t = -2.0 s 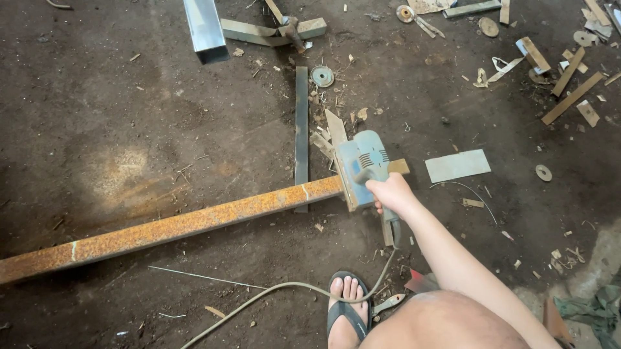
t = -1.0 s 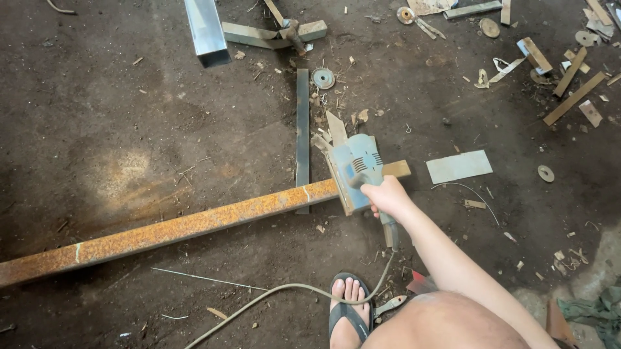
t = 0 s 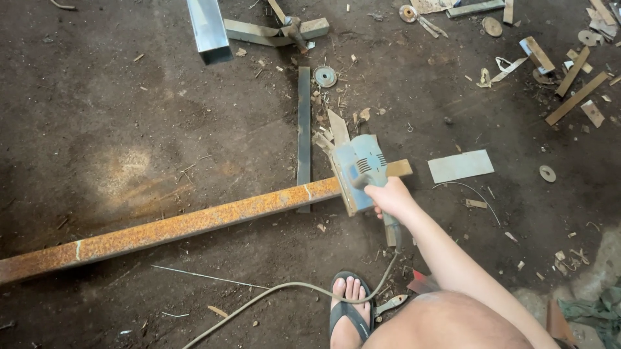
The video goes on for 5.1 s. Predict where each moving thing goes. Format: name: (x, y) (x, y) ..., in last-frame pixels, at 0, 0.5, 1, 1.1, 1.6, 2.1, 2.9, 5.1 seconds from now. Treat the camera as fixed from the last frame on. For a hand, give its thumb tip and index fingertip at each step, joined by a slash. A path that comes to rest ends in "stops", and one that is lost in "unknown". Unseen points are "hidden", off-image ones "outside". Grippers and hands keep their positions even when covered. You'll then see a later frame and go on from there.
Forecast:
blue-grey corded electric sander: (362, 174) (355, 172) (365, 168) (362, 169) (392, 167) (396, 165) (364, 170) (356, 166)
left hand: (338, 284)/(350, 276) (337, 286)/(349, 277) (337, 285)/(350, 277) (336, 286)/(349, 278) (335, 290)/(350, 280) (361, 307)/(357, 286) (336, 288)/(350, 278) unknown
right hand: (369, 191)/(378, 188) (364, 190)/(380, 179) (373, 185)/(387, 178) (369, 185)/(378, 183) (399, 184)/(396, 182) (401, 183)/(403, 183) (372, 185)/(384, 181) (363, 184)/(368, 189)

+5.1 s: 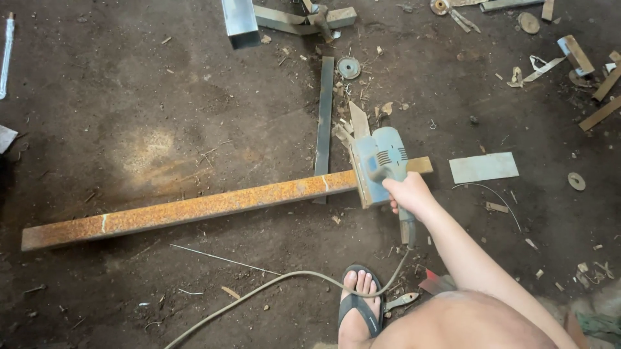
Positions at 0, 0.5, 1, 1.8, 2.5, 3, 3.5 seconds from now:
blue-grey corded electric sander: (380, 167) (373, 170) (377, 167) (375, 173) (371, 171) (380, 171) (370, 174)

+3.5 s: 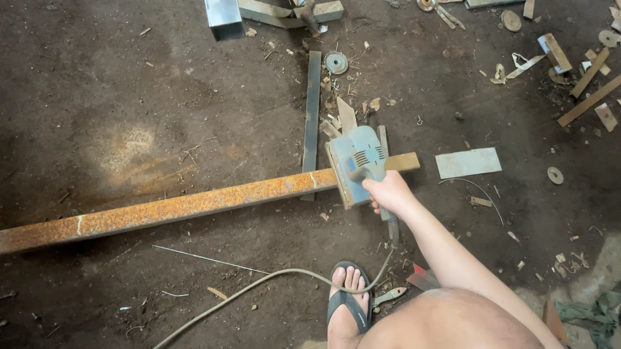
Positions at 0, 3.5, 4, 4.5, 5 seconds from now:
blue-grey corded electric sander: (358, 167) (367, 169) (372, 167) (359, 167) (362, 162)
left hand: (339, 333)/(352, 311) (341, 279)/(351, 270) (339, 273)/(347, 264) (342, 274)/(356, 270) (344, 272)/(355, 268)

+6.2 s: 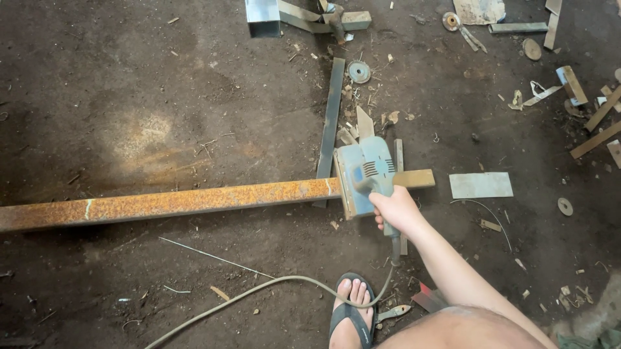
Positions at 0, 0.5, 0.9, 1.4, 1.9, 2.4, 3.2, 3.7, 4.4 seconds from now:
blue-grey corded electric sander: (367, 177) (369, 172) (364, 177) (362, 175) (365, 176) (357, 177) (354, 177) (358, 175) (360, 175)
right hand: (375, 199)/(378, 206) (377, 193)/(379, 200) (372, 198)/(377, 206) (371, 194)/(373, 201) (373, 195)/(378, 204) (367, 197)/(371, 206) stops

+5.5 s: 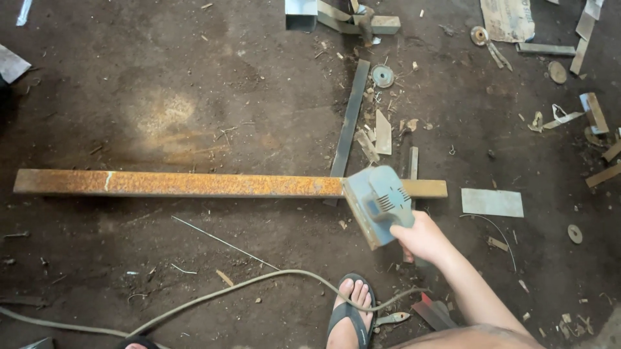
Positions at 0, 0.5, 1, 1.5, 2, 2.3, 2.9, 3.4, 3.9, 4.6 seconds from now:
blue-grey corded electric sander: (379, 207) (378, 209) (380, 211) (380, 213) (376, 199) (391, 203) (390, 199) (398, 199) (457, 206) (465, 212)
right hand: (397, 232)/(401, 235) (397, 235)/(399, 240) (398, 236)/(399, 240) (399, 237)/(397, 240) (393, 224)/(399, 234) (404, 227)/(404, 236) (402, 222)/(401, 228) (410, 221)/(407, 227) (461, 226)/(457, 234) (468, 231)/(465, 241)

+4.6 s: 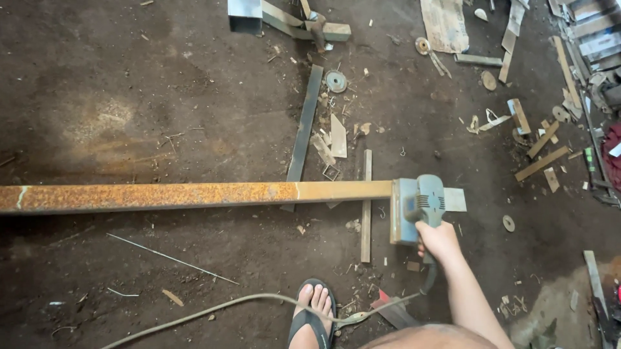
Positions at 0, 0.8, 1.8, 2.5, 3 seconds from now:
blue-grey corded electric sander: (418, 210) (421, 209) (403, 212) (362, 222) (351, 208)
right hand: (421, 228)/(419, 237) (423, 226)/(420, 235) (405, 234)/(403, 239) (373, 244)/(373, 251) (358, 226)/(365, 234)

